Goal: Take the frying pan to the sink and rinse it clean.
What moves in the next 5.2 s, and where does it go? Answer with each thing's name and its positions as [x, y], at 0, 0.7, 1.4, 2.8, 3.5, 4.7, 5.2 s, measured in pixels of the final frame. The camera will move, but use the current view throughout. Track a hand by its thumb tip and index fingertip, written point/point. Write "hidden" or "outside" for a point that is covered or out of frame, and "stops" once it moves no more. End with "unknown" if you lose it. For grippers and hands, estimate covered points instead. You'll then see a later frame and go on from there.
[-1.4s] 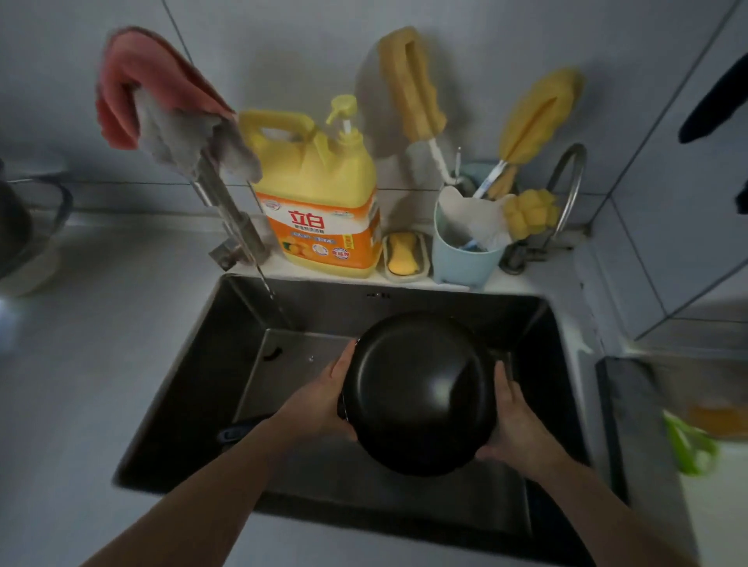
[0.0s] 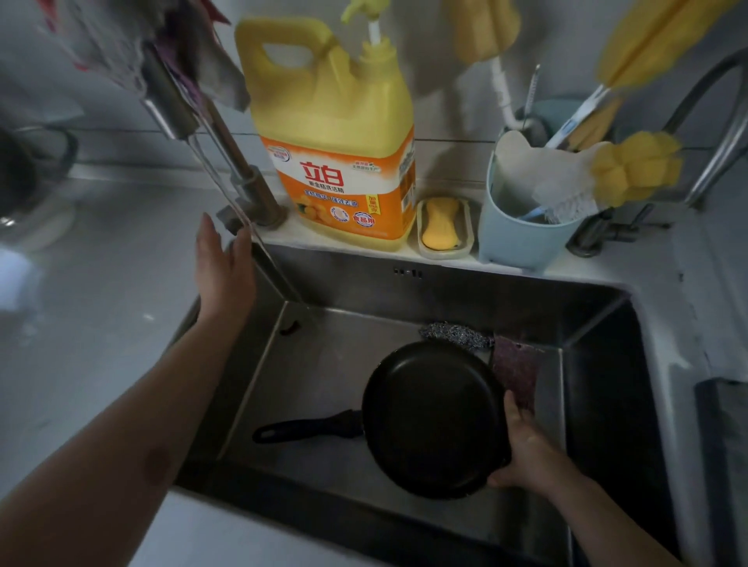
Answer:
black frying pan: [432, 419] [433, 419] [432, 418] [426, 391] [428, 202] hidden [509, 53]
left hand: [242, 232]/[216, 215] [247, 214]/[250, 210] [372, 447]/[358, 369] [361, 446]/[355, 329] [289, 330]/[120, 169] unknown
right hand: [479, 477]/[514, 383] [477, 477]/[515, 384] [478, 478]/[513, 386] [480, 472]/[516, 356] [564, 345]/outside unknown

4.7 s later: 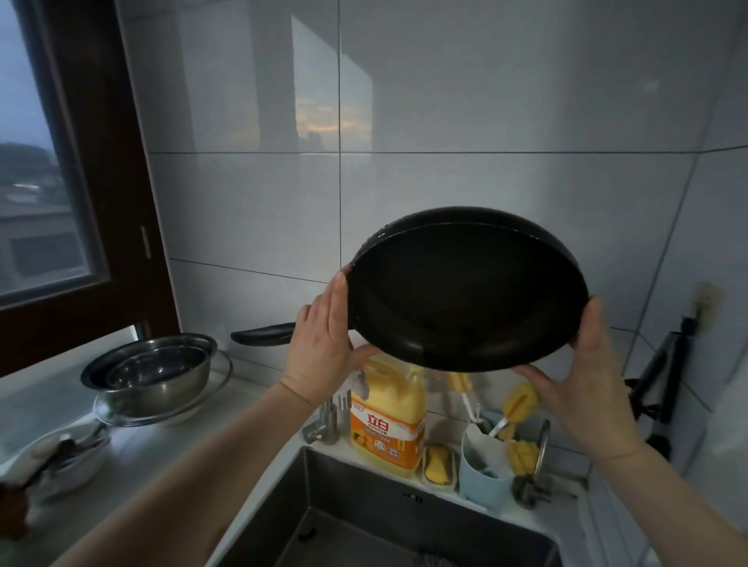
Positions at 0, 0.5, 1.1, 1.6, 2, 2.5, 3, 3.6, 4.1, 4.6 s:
black frying pan: [465, 290] [448, 441] [557, 563] hidden hidden hidden hidden hidden hidden hidden
left hand: [391, 343]/[351, 267] [381, 488]/[400, 380] outside/[515, 456] unknown
right hand: [508, 368]/[565, 291] [504, 514]/[523, 392] outside unknown

